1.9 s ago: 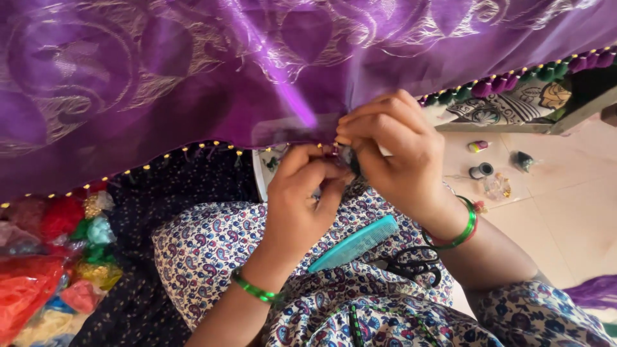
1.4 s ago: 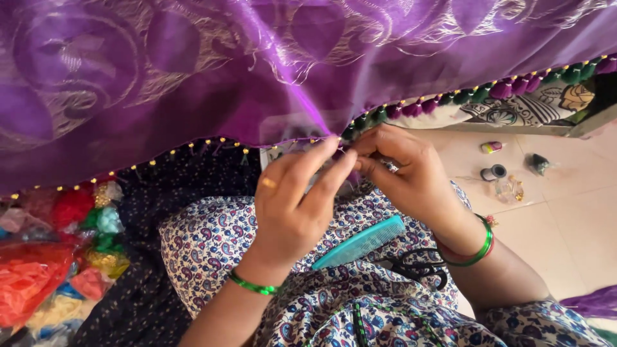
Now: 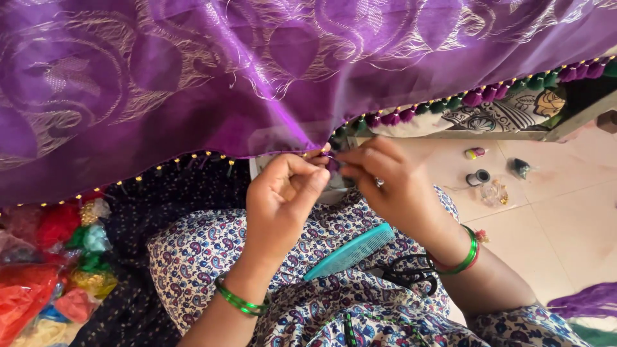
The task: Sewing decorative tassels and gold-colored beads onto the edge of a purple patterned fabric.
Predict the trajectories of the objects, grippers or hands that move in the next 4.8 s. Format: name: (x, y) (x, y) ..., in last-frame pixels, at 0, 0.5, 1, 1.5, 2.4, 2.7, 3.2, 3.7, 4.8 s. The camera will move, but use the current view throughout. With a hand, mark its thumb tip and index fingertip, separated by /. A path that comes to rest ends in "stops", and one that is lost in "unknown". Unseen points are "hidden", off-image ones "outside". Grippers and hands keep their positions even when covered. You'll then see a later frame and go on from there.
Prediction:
purple patterned fabric: (280, 72) (260, 80) (245, 88) (245, 88) (267, 83) (257, 84) (237, 90) (246, 94) (236, 93)
black-handled scissors: (400, 273) (400, 273) (400, 273) (400, 273) (400, 273) (400, 273) (385, 273) (389, 270) (412, 216)
purple silk thread bundle: (334, 170) (319, 177) (310, 196) (322, 194) (344, 191) (279, 167) (324, 176) (316, 153) (308, 169)
short white thread: (329, 157) hidden hidden hidden (341, 170) (285, 156) (321, 159) (315, 146) (295, 147)
left hand: (320, 172)/(317, 169) (321, 175)/(318, 169) (310, 175)/(306, 173) (309, 178)/(299, 176) (313, 159)/(318, 162) (267, 145)/(266, 154) (299, 170)/(298, 173) (299, 162)/(298, 163) (291, 158)/(286, 158)
right hand: (350, 172)/(340, 158) (340, 162)/(328, 151) (322, 166)/(318, 131) (321, 171)/(308, 160) (367, 161)/(377, 163) (370, 172)/(375, 171) (403, 276)/(391, 266) (418, 296)/(398, 269) (446, 262)/(440, 253)

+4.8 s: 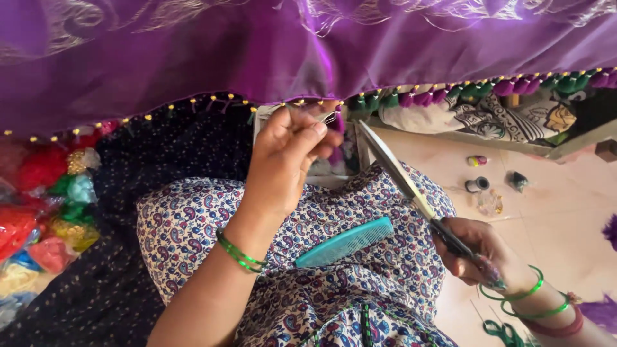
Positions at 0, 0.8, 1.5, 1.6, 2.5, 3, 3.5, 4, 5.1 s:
purple patterned fabric: (280, 46) (266, 48) (271, 46) (269, 46) (276, 42) (270, 36) (263, 35) (265, 39) (327, 20)
black-handled scissors: (426, 214) (422, 212) (426, 206) (424, 204) (426, 202) (449, 169) (409, 132) (400, 132) hidden
purple silk thread bundle: (336, 145) (334, 127) (333, 125) (336, 126) (322, 134) (326, 135) (325, 142) (325, 148) (345, 167)
left hand: (321, 129)/(317, 128) (311, 134)/(306, 135) (311, 134)/(309, 135) (313, 135)/(311, 137) (318, 123)/(317, 111) (336, 116)/(341, 108) (329, 124)/(338, 123) (329, 126)/(337, 123) (320, 142)/(329, 145)
right hand: (454, 265)/(445, 256) (454, 262)/(445, 252) (465, 256)/(458, 248) (460, 251)/(454, 245) (444, 247)/(446, 234) (458, 228)/(479, 191) (429, 193)/(446, 141) (421, 187)/(434, 144) (373, 189)/(372, 185)

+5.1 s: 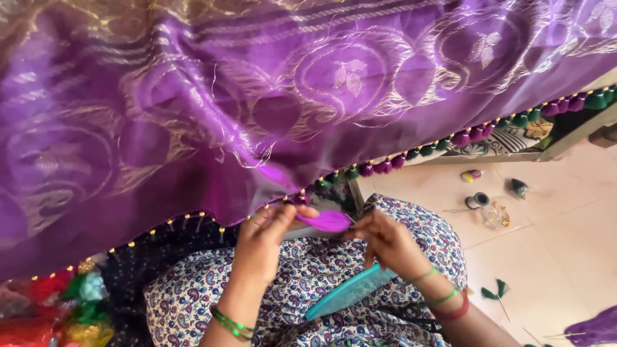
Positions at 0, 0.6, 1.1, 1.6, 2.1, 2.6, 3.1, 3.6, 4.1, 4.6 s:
purple patterned fabric: (270, 106) (270, 111) (244, 121) (248, 121) (245, 122) (241, 124) (241, 129) (236, 136) stops
purple silk thread bundle: (326, 222) (328, 249) (385, 213) (385, 221) (373, 224) (359, 230) (320, 232) hidden hidden hidden
left hand: (293, 209)/(303, 209) (340, 228)/(334, 226) (267, 222)/(273, 185) (254, 208)/(254, 229) (289, 194)/(285, 182) (278, 189)/(276, 183) (298, 217)/(307, 215) (297, 232)/(299, 228) stops
right hand: (359, 235)/(358, 230) (352, 210)/(354, 205) (409, 185)/(412, 181) (408, 195)/(410, 190) (403, 201)/(405, 196) (387, 207)/(388, 201) (336, 225)/(329, 217) (334, 212)/(313, 203) (331, 210)/(311, 204) (332, 207)/(312, 202)

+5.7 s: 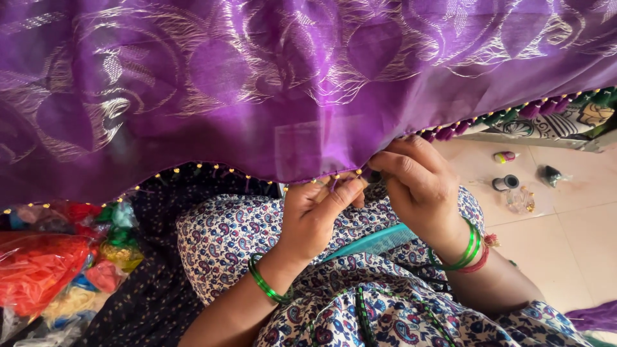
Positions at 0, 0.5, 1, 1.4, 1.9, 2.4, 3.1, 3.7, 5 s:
purple patterned fabric: (294, 82) (295, 82) (294, 83) (295, 83) (302, 76) (313, 72) (311, 78) (312, 72) (311, 79)
purple silk thread bundle: hidden hidden hidden hidden hidden (371, 196) (374, 197) (370, 186) (425, 142)
left hand: (354, 186)/(362, 184) (358, 190)/(365, 189) (357, 191)/(363, 192) (357, 190)/(363, 194) (356, 191)/(363, 188) (357, 174)/(362, 165) (373, 179)/(384, 180) (376, 159)/(392, 169) (364, 171)/(373, 160)
right hand: (389, 168)/(376, 158) (385, 168)/(383, 162) (393, 170)/(378, 158) (392, 171)/(376, 159) (371, 182)/(373, 167) (395, 186)/(398, 183) (399, 178)/(407, 166) (420, 153)/(429, 153) (539, 102)/(556, 104)

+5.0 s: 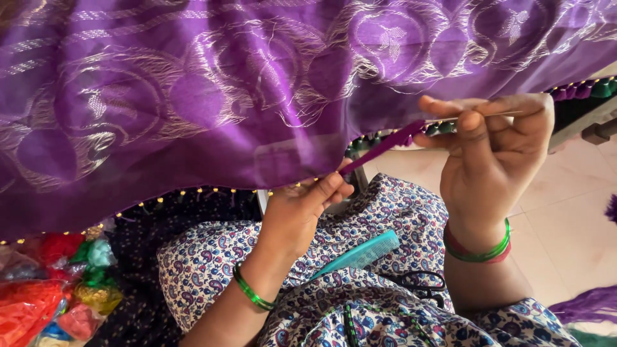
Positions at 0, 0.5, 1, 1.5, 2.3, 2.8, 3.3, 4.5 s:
purple patterned fabric: (275, 94) (266, 95) (271, 87) (279, 81) (273, 96) (262, 96) (279, 82) (276, 87)
purple silk thread bundle: (384, 147) (355, 200) (334, 184) (339, 189) (347, 191) (321, 185) (329, 175) (334, 200)
left hand: (333, 178)/(341, 167) (334, 179)/(337, 173) (331, 187)/(343, 185) (332, 171)/(341, 171) (319, 181)/(328, 165) (318, 180)/(332, 186) (312, 179)/(319, 171) (326, 169)/(334, 169)
right hand: (475, 105)/(490, 105) (432, 197)/(412, 203) (356, 174)/(343, 165) (348, 184)/(333, 196) (358, 192)/(352, 212) (333, 214)/(329, 213) (327, 180)/(320, 188) (342, 193)/(324, 205)

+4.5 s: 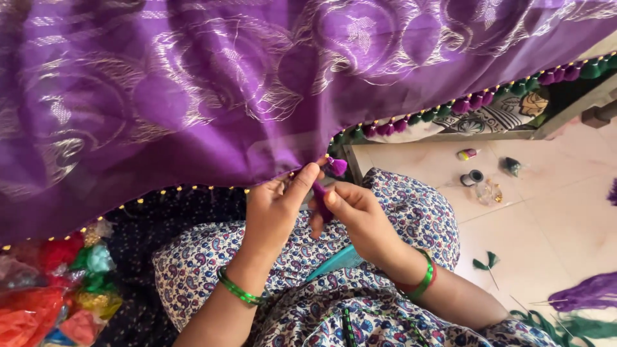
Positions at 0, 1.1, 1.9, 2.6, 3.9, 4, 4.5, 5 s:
purple patterned fabric: (255, 92) (251, 94) (239, 90) (250, 90) (248, 93) (245, 90) (259, 86) (249, 90)
purple silk thread bundle: (322, 200) (313, 197) (315, 188) (319, 193) (328, 181) (321, 181) (326, 185) (314, 183)
long white thread: hidden hidden hidden hidden hidden hidden (329, 215) (546, 195)
left hand: (311, 170)/(321, 169) (308, 179)/(322, 177) (307, 171)/(315, 167) (312, 175)/(311, 163) (322, 172)/(327, 167) (320, 174)/(325, 168) (311, 175)/(321, 173) (296, 173)/(305, 170)
right hand: (329, 193)/(313, 206) (318, 221)/(311, 237) (316, 177)/(309, 179) (320, 173)/(311, 184) (369, 32)/(372, 23) (367, 59)/(370, 47) (355, 231)/(354, 228) (609, 180)/(594, 175)

